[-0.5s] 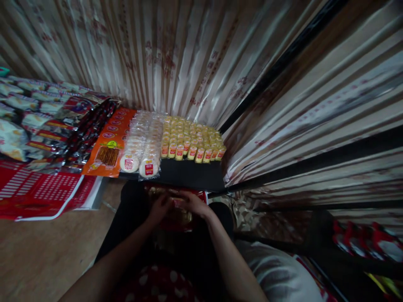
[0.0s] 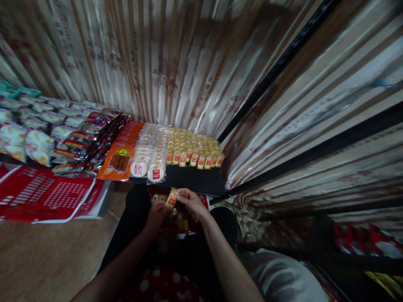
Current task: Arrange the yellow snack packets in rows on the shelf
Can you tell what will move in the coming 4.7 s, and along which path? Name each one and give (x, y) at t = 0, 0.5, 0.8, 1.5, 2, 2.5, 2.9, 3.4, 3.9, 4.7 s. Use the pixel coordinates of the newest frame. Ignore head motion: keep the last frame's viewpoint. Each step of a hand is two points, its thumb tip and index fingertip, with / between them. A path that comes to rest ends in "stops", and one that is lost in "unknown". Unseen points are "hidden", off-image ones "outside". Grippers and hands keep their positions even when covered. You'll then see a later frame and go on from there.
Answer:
yellow snack packet: (171, 199) (185, 189) (194, 177) (191, 160) stops
left hand: (171, 206)/(165, 204) (185, 195)/(179, 196) (186, 186)/(187, 180) (186, 178)/(189, 167) (186, 176)/(191, 166) (187, 175)/(191, 166) (188, 174)/(192, 165) (189, 174)/(192, 165) (192, 172)/(193, 165) (188, 174)/(193, 166)
right hand: (177, 197)/(178, 192) (185, 191)/(186, 186) (194, 178)/(194, 173) (193, 163)/(194, 162) (194, 166)/(191, 162) (195, 167)/(192, 160) (195, 168)/(191, 160) (196, 168)/(194, 159) (195, 168)/(195, 159) (205, 175)/(204, 165)

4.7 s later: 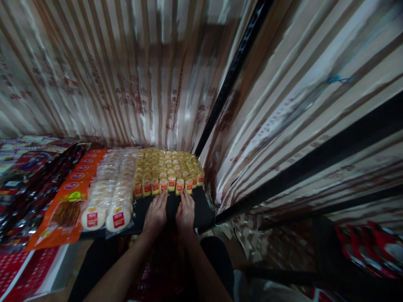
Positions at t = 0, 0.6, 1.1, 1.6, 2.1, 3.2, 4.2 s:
right hand: (182, 204)/(180, 191) (181, 203)/(177, 188) (184, 200)/(181, 187) (182, 191)/(182, 187) (179, 189)/(183, 186) (180, 188)/(181, 185) (180, 187)/(184, 182)

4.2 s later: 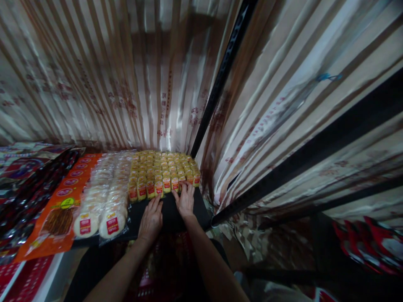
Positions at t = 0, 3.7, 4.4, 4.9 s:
yellow snack packet: hidden hidden (139, 258) (147, 245)
right hand: (176, 189)/(179, 183) (157, 257)/(154, 253) (147, 257)/(147, 247) (148, 253)/(147, 240)

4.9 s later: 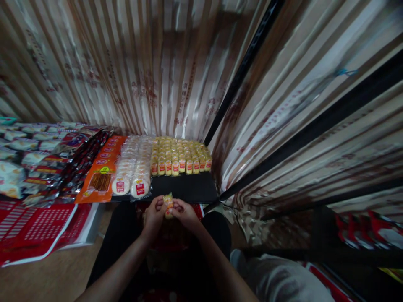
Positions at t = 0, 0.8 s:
yellow snack packet: (168, 206) (183, 180)
left hand: (167, 203)/(165, 198) (180, 190)/(182, 183)
right hand: (169, 211)/(168, 203) (185, 182)/(185, 178)

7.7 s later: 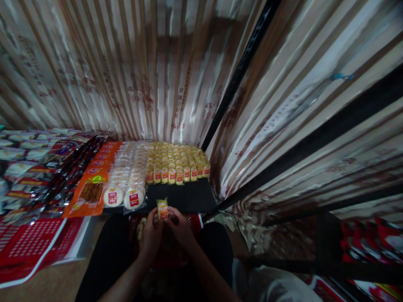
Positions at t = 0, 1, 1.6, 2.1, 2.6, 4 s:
yellow snack packet: (162, 210) (176, 194) (197, 186) (206, 179) (207, 176) (206, 174)
left hand: (161, 218)/(159, 210) (171, 204)/(173, 198) (195, 191)/(197, 189) (205, 186)/(204, 181) (206, 184)/(207, 179) (205, 192)/(208, 188)
right hand: (165, 219)/(164, 209) (180, 198)/(180, 191) (197, 193)/(199, 186) (205, 186)/(209, 179) (205, 185)/(211, 177) (205, 192)/(204, 182)

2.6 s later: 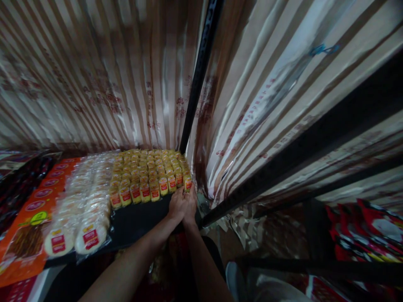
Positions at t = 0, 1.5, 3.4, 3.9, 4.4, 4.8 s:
left hand: (186, 195)/(187, 187) (183, 207)/(188, 200) unknown
right hand: (186, 194)/(192, 183) (186, 205)/(184, 192) unknown

